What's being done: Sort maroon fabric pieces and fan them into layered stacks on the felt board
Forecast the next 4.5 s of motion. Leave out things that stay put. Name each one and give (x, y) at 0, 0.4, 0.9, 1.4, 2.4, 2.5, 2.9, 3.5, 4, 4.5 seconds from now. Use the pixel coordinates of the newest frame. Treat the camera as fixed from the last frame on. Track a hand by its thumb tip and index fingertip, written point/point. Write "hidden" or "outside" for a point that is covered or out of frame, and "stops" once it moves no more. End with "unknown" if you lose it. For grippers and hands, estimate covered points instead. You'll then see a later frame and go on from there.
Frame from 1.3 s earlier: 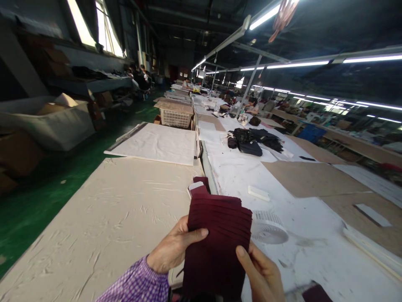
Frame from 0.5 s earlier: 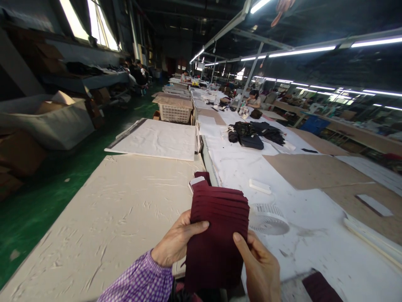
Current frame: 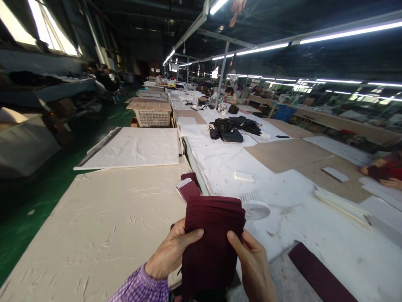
fanned stack of maroon fabric pieces: (212, 243) outside outside outside outside outside outside outside outside outside
left hand: (207, 232)/(212, 219) (252, 257)/(257, 251) (267, 256)/(269, 245) stops
right hand: (229, 232)/(224, 222) (346, 299)/(333, 293) outside (353, 290)/(360, 301) (346, 291)/(349, 289) (348, 294)/(351, 287) outside outside outside outside

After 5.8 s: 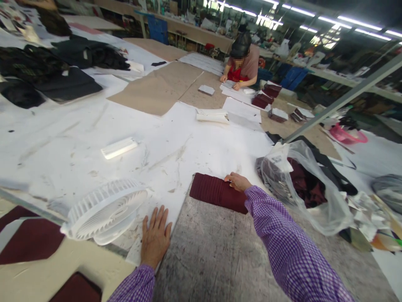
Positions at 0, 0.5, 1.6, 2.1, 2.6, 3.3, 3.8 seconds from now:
right hand: (232, 185)/(226, 182) (232, 185)/(230, 185) (244, 191)/(244, 186) (247, 197)/(245, 192) stops

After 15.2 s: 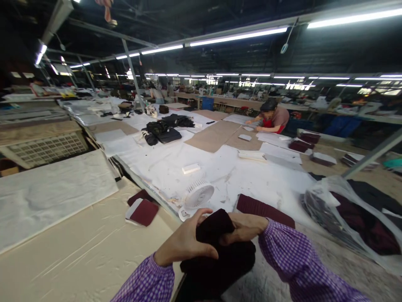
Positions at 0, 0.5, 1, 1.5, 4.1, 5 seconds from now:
thick pile of maroon fabric pieces: (219, 252) (200, 240) (181, 235) (177, 242) hidden hidden
left hand: (220, 259)/(216, 214) (195, 224)/(199, 227) (172, 225)/(179, 220) (168, 234)/(175, 231) unknown
right hand: (224, 244)/(217, 240) (212, 217)/(211, 214) (199, 226)/(197, 209) (198, 229)/(196, 212) unknown

